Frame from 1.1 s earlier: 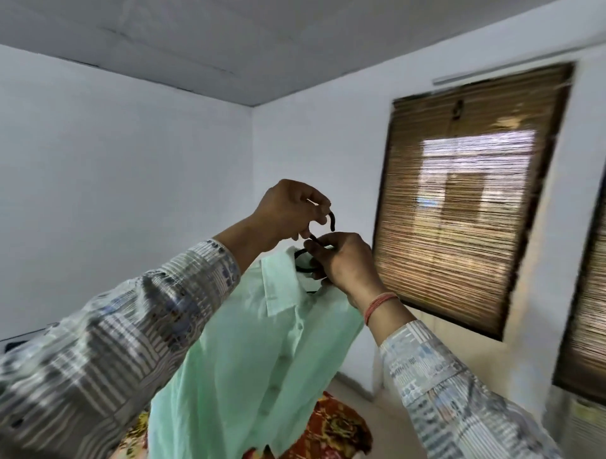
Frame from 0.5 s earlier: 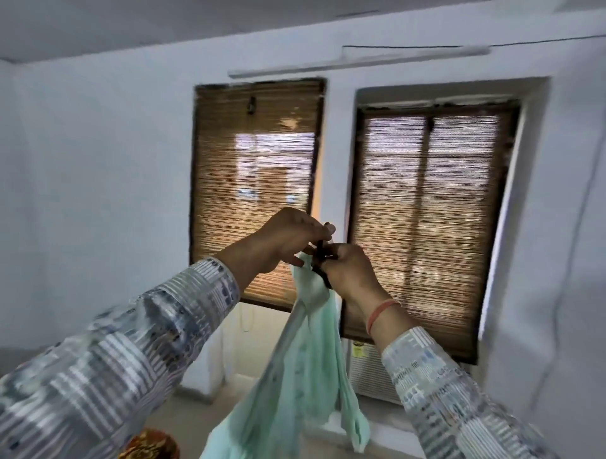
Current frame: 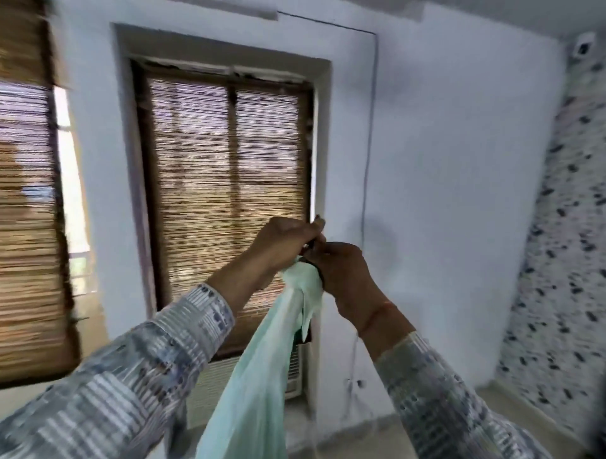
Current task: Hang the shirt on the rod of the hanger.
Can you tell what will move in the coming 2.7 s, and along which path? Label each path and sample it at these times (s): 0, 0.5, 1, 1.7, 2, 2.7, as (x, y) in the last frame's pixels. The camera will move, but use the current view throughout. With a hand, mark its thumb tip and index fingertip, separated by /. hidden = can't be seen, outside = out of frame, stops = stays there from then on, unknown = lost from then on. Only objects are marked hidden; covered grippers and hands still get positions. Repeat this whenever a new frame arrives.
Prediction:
mint green shirt on black hanger: (260, 374) (400, 302) (568, 294) outside outside outside
left hand: (328, 220)/(328, 242) (453, 199)/(453, 219) (574, 217)/(579, 225) outside outside outside
right hand: (307, 255)/(304, 254) (443, 227)/(436, 228) (591, 236)/(590, 230) outside outside outside

